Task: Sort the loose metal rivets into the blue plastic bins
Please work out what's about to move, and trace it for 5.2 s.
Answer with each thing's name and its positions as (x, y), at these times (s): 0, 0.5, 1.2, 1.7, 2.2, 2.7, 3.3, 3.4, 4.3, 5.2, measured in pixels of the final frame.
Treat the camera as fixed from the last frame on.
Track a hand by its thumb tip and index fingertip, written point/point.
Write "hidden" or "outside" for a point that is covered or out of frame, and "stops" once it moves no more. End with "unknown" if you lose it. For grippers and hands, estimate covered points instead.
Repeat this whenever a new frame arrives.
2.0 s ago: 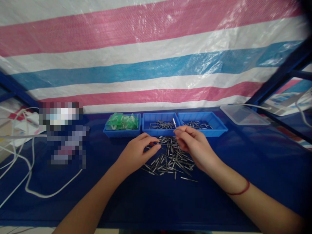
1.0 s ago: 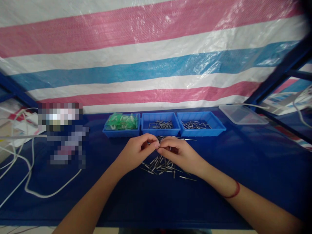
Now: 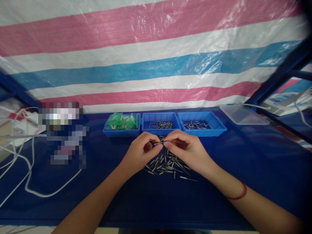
silver metal rivet: (158, 143) (187, 115) hidden hidden hidden hidden hidden hidden hidden hidden
silver metal rivet: hidden hidden hidden (157, 148) (160, 146) (161, 144) (162, 141) (169, 135) hidden hidden
silver metal rivet: hidden hidden hidden hidden hidden hidden hidden hidden (165, 145) (155, 140)
left hand: (161, 147)/(159, 145) (159, 149)/(158, 147) (160, 161)/(157, 156) (157, 149)/(157, 148) (160, 147)/(161, 146) (161, 146)/(163, 145) (161, 148)/(161, 145) (162, 151)/(162, 144) (165, 150)/(166, 152) (159, 142)/(159, 143)
right hand: (165, 144)/(165, 145) (187, 121)/(185, 124) (186, 121)/(181, 128) (169, 146)/(167, 146) (163, 150)/(163, 154) (163, 148)/(161, 151) (169, 141)/(171, 146) (177, 133)/(178, 139) (170, 139)/(167, 142) (160, 147)/(159, 152)

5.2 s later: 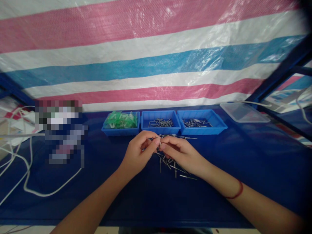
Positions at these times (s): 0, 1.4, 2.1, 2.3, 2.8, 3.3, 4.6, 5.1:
silver metal rivet: hidden hidden (154, 150) (159, 146) (159, 139) (160, 140) hidden hidden
left hand: (158, 141)/(159, 142) (147, 162)/(139, 160) (152, 152)/(151, 155) (156, 149)/(155, 150) (157, 141)/(157, 141) (157, 142)/(157, 141) (158, 151)/(157, 153) (158, 144)/(159, 142)
right hand: (160, 146)/(158, 151) (209, 112)/(209, 112) (164, 148)/(163, 148) (162, 148)/(162, 151) (164, 142)/(163, 147) (164, 143)/(164, 144) (169, 145)/(167, 147) (162, 149)/(163, 156)

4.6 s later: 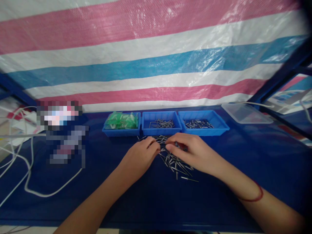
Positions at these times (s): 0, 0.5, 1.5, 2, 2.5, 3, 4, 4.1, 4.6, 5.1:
silver metal rivet: hidden hidden hidden hidden hidden (153, 148) (162, 144) (161, 143) (166, 133) hidden
left hand: (159, 152)/(158, 154) (158, 146)/(159, 143) (160, 147)/(160, 147) (145, 152)/(146, 150) (150, 151)/(149, 153) (153, 149)/(152, 152) (164, 149)/(164, 146) (163, 147)/(162, 146) (162, 152)/(161, 141) (156, 154)/(156, 154)
right hand: (170, 146)/(168, 149) (163, 151)/(164, 158) (170, 145)/(169, 150) (195, 119)/(196, 119) (176, 135)/(175, 135) (170, 141)/(169, 143) (166, 144)/(164, 145) (167, 144)/(164, 145) (175, 137)/(173, 141) (195, 119)/(195, 120)

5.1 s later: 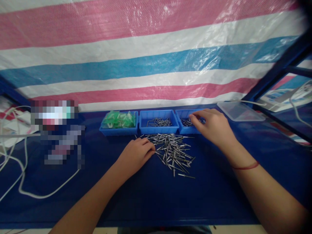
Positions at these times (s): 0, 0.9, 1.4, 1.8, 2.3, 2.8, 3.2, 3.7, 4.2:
silver metal rivet: hidden (159, 144) (158, 141) (189, 113) hidden hidden hidden hidden hidden
silver metal rivet: hidden hidden hidden hidden (155, 141) (158, 141) (156, 140) (191, 117) hidden
left hand: (154, 152)/(154, 152) (161, 148)/(158, 148) (158, 145)/(157, 142) (156, 154)/(158, 150) (154, 142)/(154, 144) (160, 146)/(159, 143) (158, 143)/(157, 140) (159, 160)/(161, 159) (156, 145)/(158, 141)
right hand: (192, 117)/(192, 119) (162, 142)/(162, 145) (165, 143)/(164, 147) (195, 117)/(193, 119) (165, 144)/(164, 142) (163, 141)/(163, 142) (164, 142)/(162, 145) (191, 119)/(192, 119) (162, 148)/(163, 153)

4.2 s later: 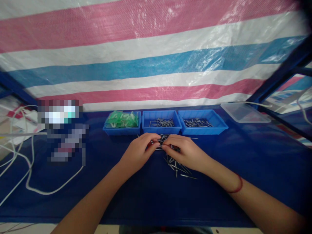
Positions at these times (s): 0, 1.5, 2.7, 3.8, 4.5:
left hand: (158, 145)/(160, 141) (166, 161)/(167, 157) (162, 145)/(161, 146) (163, 147)/(161, 146) (164, 158)/(163, 158)
right hand: (164, 148)/(165, 153) (196, 116)/(195, 118) (168, 145)/(166, 144) (170, 142)/(168, 145) (182, 128)/(180, 128)

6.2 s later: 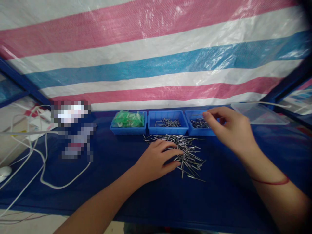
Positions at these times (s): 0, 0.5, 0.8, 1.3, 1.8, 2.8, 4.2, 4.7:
silver metal rivet: (195, 178) (195, 178) (195, 178) (196, 184) (169, 139) (167, 141) hidden hidden
left hand: (181, 164)/(184, 155) (181, 166)/(182, 164) (180, 163)/(181, 161) (192, 180)/(190, 179) (167, 142)/(168, 142) (169, 144)/(168, 143) (170, 146)/(171, 147) (170, 146)/(172, 144)
right hand: (204, 117)/(204, 118) (198, 121)/(198, 116) (195, 124)/(193, 121) (192, 126)/(191, 124) (176, 143)/(173, 141) (173, 143)/(169, 142) (175, 149)/(173, 147) (174, 146)/(172, 148)

